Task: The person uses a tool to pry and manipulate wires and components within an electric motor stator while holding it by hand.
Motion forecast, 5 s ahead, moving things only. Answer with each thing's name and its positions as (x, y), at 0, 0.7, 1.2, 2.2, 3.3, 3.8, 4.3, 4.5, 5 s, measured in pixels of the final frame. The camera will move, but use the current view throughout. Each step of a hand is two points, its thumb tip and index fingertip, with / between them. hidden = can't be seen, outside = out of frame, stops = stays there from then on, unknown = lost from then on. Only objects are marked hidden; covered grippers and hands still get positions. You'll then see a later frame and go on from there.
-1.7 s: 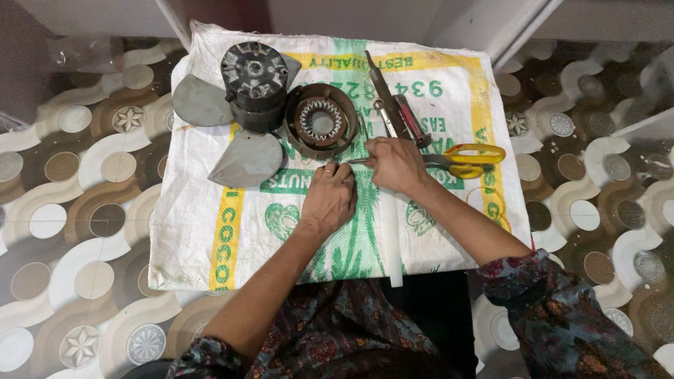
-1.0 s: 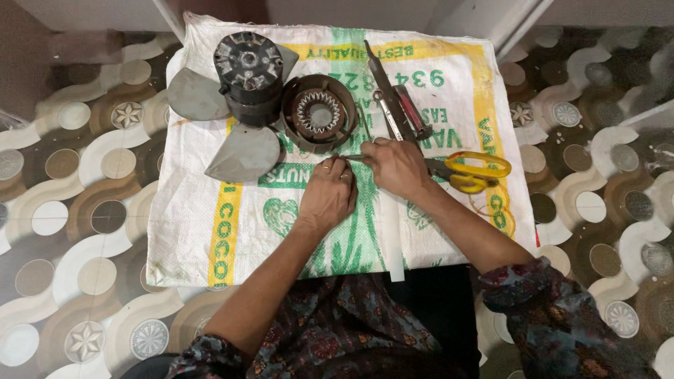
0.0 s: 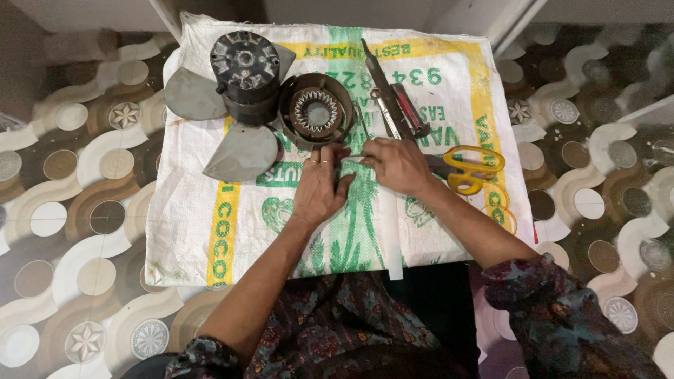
round brown motor stator: (316, 111) (316, 111) (316, 111) (316, 111) (320, 110) (337, 124) (341, 142) stops
small white insulation piece: hidden hidden hidden (330, 156) hidden hidden hidden (363, 134) (376, 115)
left hand: (351, 175)/(344, 147) (349, 177)/(344, 143) (342, 176)/(338, 134) (340, 153)/(339, 128) (307, 101)/(311, 59) (332, 107)/(339, 78) (358, 121)/(372, 100) (363, 118)/(369, 107) (366, 115)/(362, 108)
right hand: (367, 159)/(371, 157) (379, 157)/(372, 159) (361, 161)/(361, 155) (342, 150)/(344, 142) (338, 136)/(333, 133) (349, 156)/(351, 149) (358, 147)/(354, 142) (369, 138)/(367, 129) (381, 120)/(380, 113)

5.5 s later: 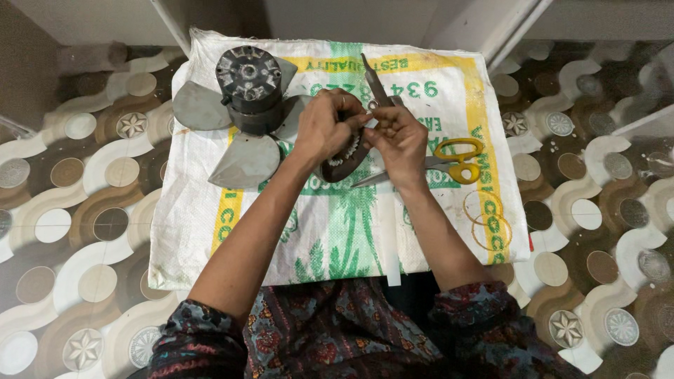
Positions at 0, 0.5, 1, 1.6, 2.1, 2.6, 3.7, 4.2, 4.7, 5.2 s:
right hand: (367, 131)/(372, 114) (367, 131)/(370, 122) (365, 132)/(369, 126) (363, 132)/(366, 120) (369, 124)/(370, 123) (377, 128)/(375, 127) (377, 124)/(377, 119) (373, 123)/(374, 114) (379, 122)/(381, 119) (367, 131)/(370, 112)

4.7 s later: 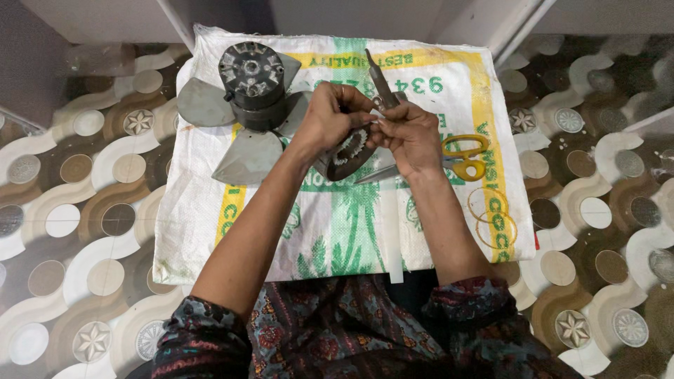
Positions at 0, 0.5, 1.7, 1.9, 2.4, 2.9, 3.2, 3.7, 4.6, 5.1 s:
small white insulation piece: (376, 114) (375, 115) (375, 111) (374, 111) (371, 110) (369, 110) (369, 109) (363, 144) hidden hidden
left hand: (369, 116)/(370, 109) (359, 115)/(366, 106) (370, 119)/(370, 109) (372, 113)/(369, 108) (370, 105)/(367, 106) (368, 103)/(366, 106) (369, 104)/(367, 106) (377, 112)/(362, 106) (361, 116)/(352, 99) (359, 117)/(350, 99)
right hand: (384, 119)/(386, 116) (371, 128)/(374, 109) (373, 117)/(375, 118) (372, 119)/(375, 121) (371, 117)/(374, 117) (369, 119)/(371, 118) (369, 115)/(370, 117) (369, 145)/(368, 147) (358, 157)/(354, 155) (356, 159)/(352, 153)

